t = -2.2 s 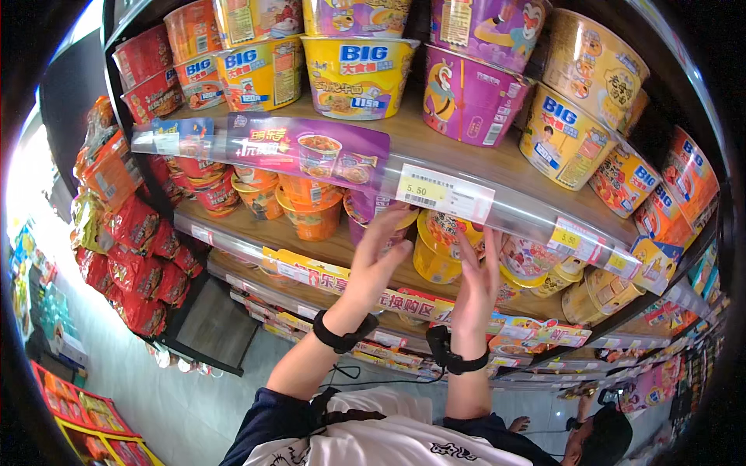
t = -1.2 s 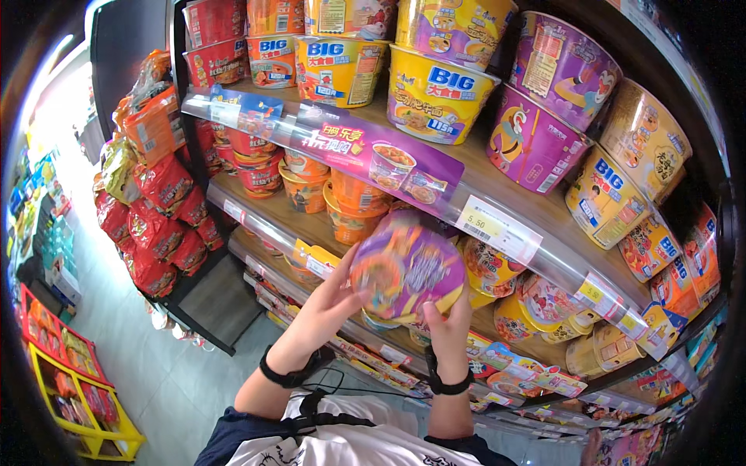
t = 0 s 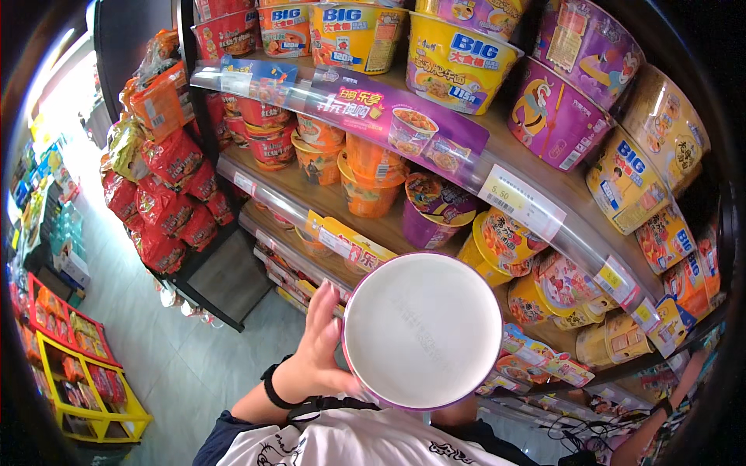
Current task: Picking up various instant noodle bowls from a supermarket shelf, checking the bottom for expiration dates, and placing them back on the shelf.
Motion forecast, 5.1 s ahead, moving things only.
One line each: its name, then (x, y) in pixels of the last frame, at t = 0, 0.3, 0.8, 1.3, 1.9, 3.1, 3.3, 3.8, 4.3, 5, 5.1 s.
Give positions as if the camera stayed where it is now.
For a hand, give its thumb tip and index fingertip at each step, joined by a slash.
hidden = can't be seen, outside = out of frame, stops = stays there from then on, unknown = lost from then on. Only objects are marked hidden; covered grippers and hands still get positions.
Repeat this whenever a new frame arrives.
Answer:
purple instant noodle bowl: (422, 330) (410, 331) (395, 271) (431, 230) (438, 202) (439, 195) stops
orange instant noodle bowl: (377, 161) (377, 161) (377, 161) (377, 161) (377, 161) (345, 167) (327, 209) (332, 283) (340, 307) (355, 311) (354, 306)
left hand: (370, 382)/(342, 318) (397, 412)/(348, 359) (387, 327)/(346, 250) (410, 250)/(398, 205) (422, 232)/(412, 178) (318, 206)/(301, 166) (307, 258)/(276, 206) (311, 326)/(278, 266) (317, 319)/(264, 269) (326, 322)/(286, 272) (318, 321)/(294, 273)
right hand: (442, 306)/(434, 284) (425, 297)/(406, 269) (446, 299)/(435, 249) (490, 253)/(478, 227) (466, 234)/(488, 199) (385, 205)/(403, 172) (366, 252)/(389, 204) (368, 304)/(392, 248) (374, 313)/(404, 271) (392, 316)/(423, 280) (388, 315)/(419, 275)

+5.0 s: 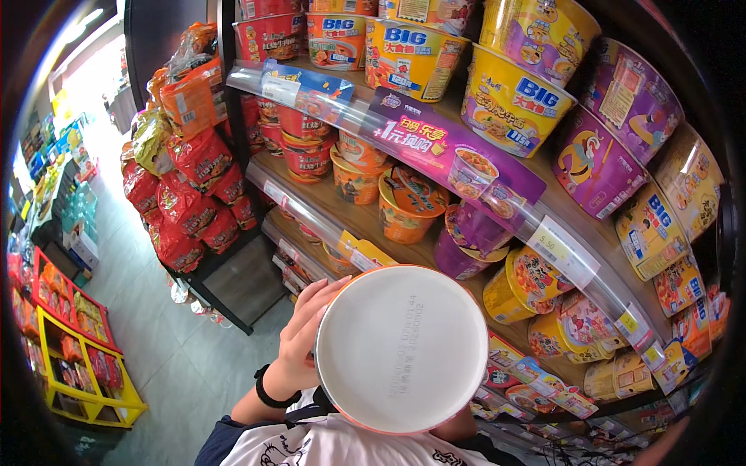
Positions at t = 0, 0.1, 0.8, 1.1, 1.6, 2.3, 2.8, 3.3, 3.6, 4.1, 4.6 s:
orange instant noodle bowl: (401, 348) (397, 342) (382, 208) (397, 210) (394, 179) (384, 172) stops
orange instant noodle bowl: (361, 151) (361, 151) (361, 151) (361, 151) (361, 151) (355, 154) (292, 170) (232, 199) (216, 235) (218, 222) (276, 183)
left hand: (363, 353)/(334, 306) (352, 349)/(334, 302) (360, 211)/(368, 204) (371, 221)/(376, 216) (385, 193)/(392, 161) (356, 155)/(358, 130) (269, 210)/(280, 177) (230, 227)/(234, 175) (209, 214)/(238, 196) (215, 231)/(240, 210) (271, 213)/(285, 206)
right hand: (430, 351)/(467, 320) (427, 349)/(464, 315) (412, 241)/(415, 219) (428, 247)/(438, 227) (433, 205)/(457, 184) (365, 163)/(388, 150) (312, 208)/(357, 184) (267, 252)/(288, 197) (267, 271)/(286, 222) (264, 270)/(280, 221) (315, 226)/(344, 201)

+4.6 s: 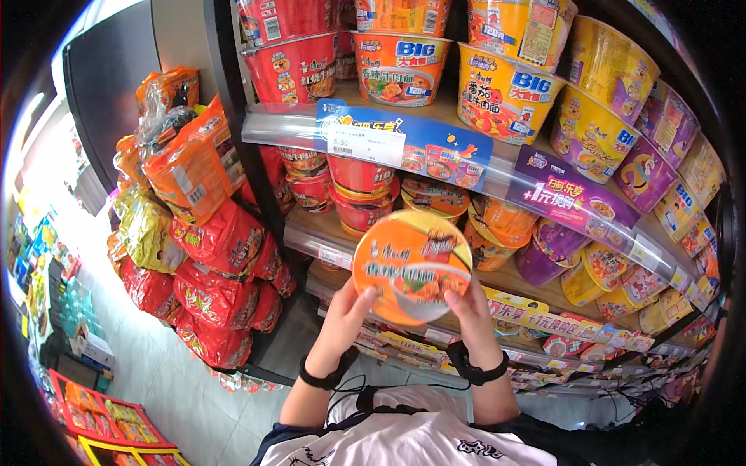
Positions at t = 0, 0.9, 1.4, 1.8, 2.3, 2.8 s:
orange instant noodle bowl: (411, 267) (429, 190) stops
red instant noodle bowl: (361, 176) (361, 176) (357, 181) (360, 244) (365, 308) (397, 337)
left hand: (379, 291)/(382, 275) (406, 214)/(402, 185) (325, 165)/(323, 151) (344, 284)/(315, 240) (339, 324)/(321, 291) (346, 332)/(335, 294)
right hand: (450, 294)/(456, 255) (443, 218)/(453, 192) (386, 174)/(385, 168) (396, 265)/(413, 216) (409, 331)/(427, 290) (441, 318)/(440, 289)

